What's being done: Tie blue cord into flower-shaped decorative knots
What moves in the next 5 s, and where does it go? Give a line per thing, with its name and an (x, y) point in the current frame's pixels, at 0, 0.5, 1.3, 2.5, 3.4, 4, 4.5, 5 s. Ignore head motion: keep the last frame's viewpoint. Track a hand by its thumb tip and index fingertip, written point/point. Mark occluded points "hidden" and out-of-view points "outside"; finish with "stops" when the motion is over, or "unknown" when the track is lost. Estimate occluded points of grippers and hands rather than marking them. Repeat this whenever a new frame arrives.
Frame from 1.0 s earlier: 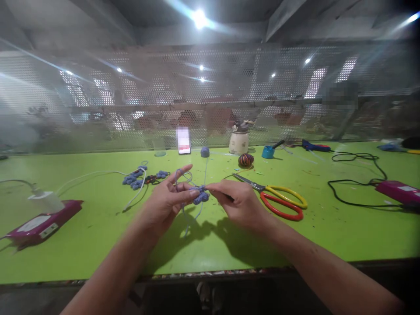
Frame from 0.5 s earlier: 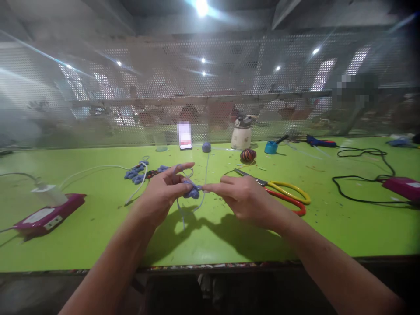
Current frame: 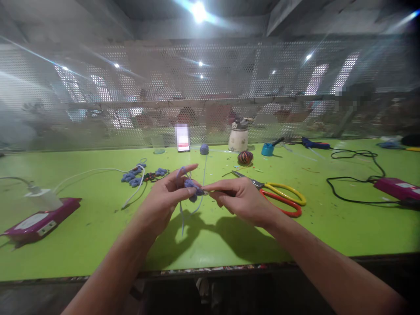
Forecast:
blue cord flower piece: (193, 189) (190, 190) (188, 193) (195, 197) (199, 198) (196, 197) (199, 196) (201, 197)
green-handled crochet hook: (209, 192) (210, 195) (209, 197) (213, 199) (211, 193) (211, 191) (210, 188) (212, 185)
left hand: (201, 188)/(198, 168) (207, 195)/(195, 162) (206, 204)/(204, 172) (210, 211)/(212, 181) (204, 187)/(208, 177) (197, 185)/(204, 176) (198, 184)/(206, 174) (199, 184)/(205, 173)
right hand: (213, 195)/(198, 193) (208, 196)/(200, 189) (209, 200)/(205, 202) (214, 202)/(213, 205) (210, 196)/(203, 195) (211, 189)/(212, 197) (202, 196)/(204, 206) (206, 193)/(204, 198)

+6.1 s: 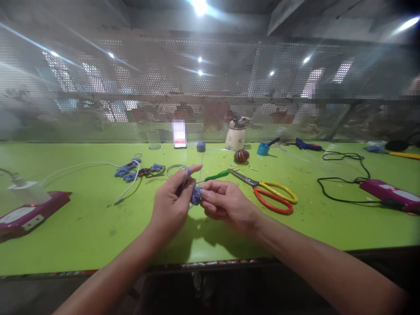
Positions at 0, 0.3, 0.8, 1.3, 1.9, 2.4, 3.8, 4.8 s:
green-handled crochet hook: (214, 177) (215, 176) (209, 184) (208, 183) (210, 186) (209, 193) (209, 187) (209, 187)
left hand: (195, 181)/(201, 169) (195, 182)/(201, 168) (196, 181)/(199, 168) (200, 189)/(197, 164) (203, 191)/(201, 169) (203, 198)/(197, 162) (202, 189)/(192, 159) (201, 187)/(191, 159)
right hand: (198, 192)/(201, 197) (201, 193)/(203, 200) (209, 185)/(203, 176) (213, 189)/(199, 186) (208, 191)/(193, 182) (209, 195)/(194, 191) (203, 192)/(193, 185) (205, 190)/(193, 185)

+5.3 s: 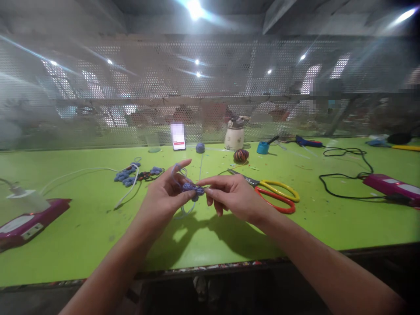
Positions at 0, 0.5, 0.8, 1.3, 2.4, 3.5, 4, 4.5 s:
blue cord flower piece: (193, 191) (194, 191) (194, 190) (191, 187) (189, 188) (193, 196) (192, 201) (192, 201)
left hand: (200, 189)/(191, 161) (199, 189)/(191, 161) (198, 190)/(192, 161) (198, 187)/(189, 158) (199, 188)/(189, 157) (199, 195)/(196, 168) (200, 201)/(201, 172) (200, 202)/(201, 171)
right hand: (203, 192)/(192, 187) (204, 192)/(192, 188) (204, 193)/(192, 189) (205, 190)/(198, 190) (205, 191)/(195, 184) (207, 195)/(199, 191) (210, 198)/(203, 196) (209, 198)/(202, 199)

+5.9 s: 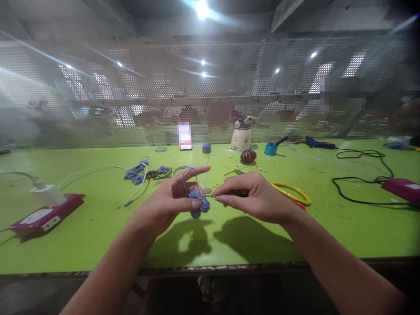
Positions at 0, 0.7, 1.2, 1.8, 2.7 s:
blue cord flower piece: (199, 202) (199, 199) (200, 194) (195, 188) (191, 197)
green-handled crochet hook: (218, 196) (218, 198) (216, 195) (222, 204) (225, 193)
left hand: (206, 203)/(210, 169) (206, 201)/(212, 176) (211, 200)/(213, 172) (207, 188)/(206, 166) (195, 191)/(194, 179)
right hand: (217, 200)/(212, 200) (216, 202)/(213, 204) (214, 199)/(207, 200) (207, 189)/(212, 196) (217, 196)/(218, 202)

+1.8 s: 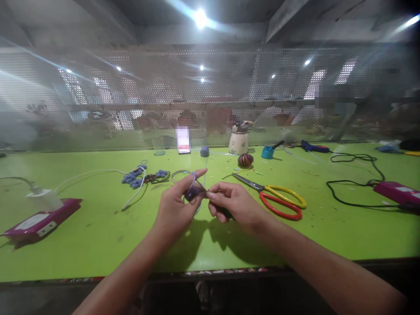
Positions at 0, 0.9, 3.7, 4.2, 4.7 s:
blue cord flower piece: (193, 192) (189, 201) (307, 175) (282, 218) (223, 223)
green-handled crochet hook: (219, 207) (222, 196) (304, 158) (270, 196) (223, 204)
left hand: (205, 192)/(204, 171) (193, 195)/(192, 183) unknown
right hand: (205, 193)/(210, 200) (215, 200)/(216, 206) (307, 167)/(296, 167) (273, 202)/(272, 210) (213, 211)/(221, 220)

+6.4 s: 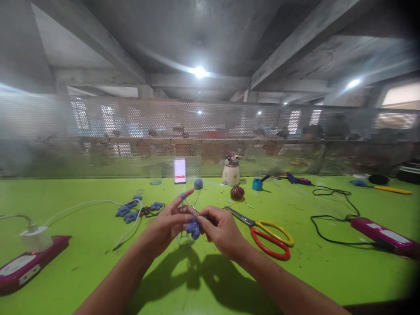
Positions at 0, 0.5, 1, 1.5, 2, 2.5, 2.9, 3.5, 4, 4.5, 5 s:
blue cord flower piece: (193, 228) (194, 229) (194, 225) (195, 225) (190, 217) (188, 223) (182, 223) (184, 225) (183, 226) (191, 225) (184, 219)
green-handled crochet hook: (205, 219) (201, 221) (204, 218) (205, 218) (210, 228) (205, 217) (207, 217) (208, 218) (205, 221) (211, 226) (208, 215)
left hand: (193, 216)/(193, 189) (201, 225)/(190, 196) (200, 225)/(184, 187) (200, 225)/(184, 187) (199, 217)/(176, 182) (194, 218)/(179, 187) (187, 215)/(181, 187) (190, 220)/(181, 188) (191, 220)/(189, 192) (199, 220)/(188, 184) (187, 214)/(183, 186)
right hand: (194, 218)/(195, 224) (194, 222)/(195, 226) (201, 224)/(195, 217) (202, 223)/(193, 216) (198, 219)/(195, 215) (198, 221)/(196, 218) (204, 222)/(200, 221) (204, 223)/(200, 224) (202, 225)/(199, 225) (198, 221)/(199, 221) (201, 219)/(200, 217)

